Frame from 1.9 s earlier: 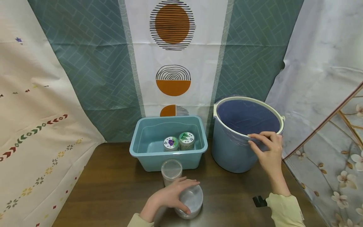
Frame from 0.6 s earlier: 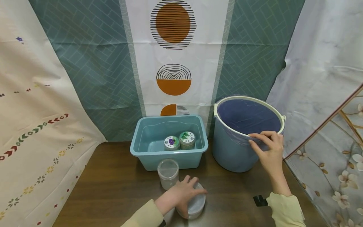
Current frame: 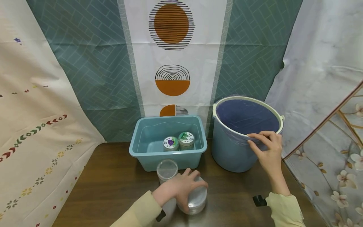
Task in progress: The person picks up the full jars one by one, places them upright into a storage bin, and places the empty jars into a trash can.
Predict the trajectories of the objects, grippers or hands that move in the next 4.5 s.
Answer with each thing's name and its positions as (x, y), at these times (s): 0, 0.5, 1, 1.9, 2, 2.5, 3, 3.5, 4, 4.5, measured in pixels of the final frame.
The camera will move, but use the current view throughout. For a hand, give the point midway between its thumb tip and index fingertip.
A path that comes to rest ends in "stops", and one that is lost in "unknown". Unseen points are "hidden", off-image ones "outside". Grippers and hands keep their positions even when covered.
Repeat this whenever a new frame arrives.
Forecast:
wide clear plastic jar: (193, 197) (195, 180) (198, 154) (215, 116) (218, 114) (237, 108) (243, 116) (240, 118) hidden hidden
left hand: (197, 199) (199, 179) (204, 153) (223, 113) (227, 111) (244, 105) (248, 114) (244, 115) (239, 115) (230, 115)

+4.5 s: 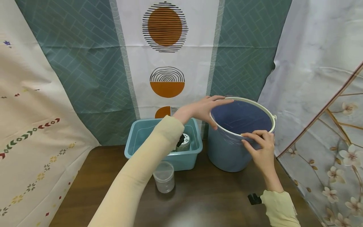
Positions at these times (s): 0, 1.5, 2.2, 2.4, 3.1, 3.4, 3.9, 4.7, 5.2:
tall narrow clear plastic jar: (164, 177) (164, 177) (164, 177) (164, 177) (165, 176) (166, 177) (167, 179) (172, 181) (177, 176)
left hand: (224, 115) (189, 146) (176, 166) (174, 168) (172, 172) (171, 173) (171, 177) (175, 179) (183, 174)

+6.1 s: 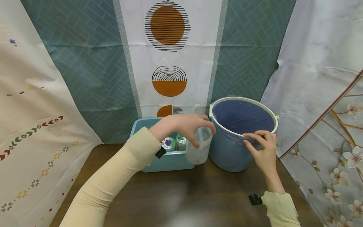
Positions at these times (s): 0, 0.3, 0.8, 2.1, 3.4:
tall narrow clear plastic jar: (199, 145) (207, 134) (218, 112) (230, 117) (245, 129)
left hand: (205, 142) (213, 129) (225, 105) (235, 112) (221, 113)

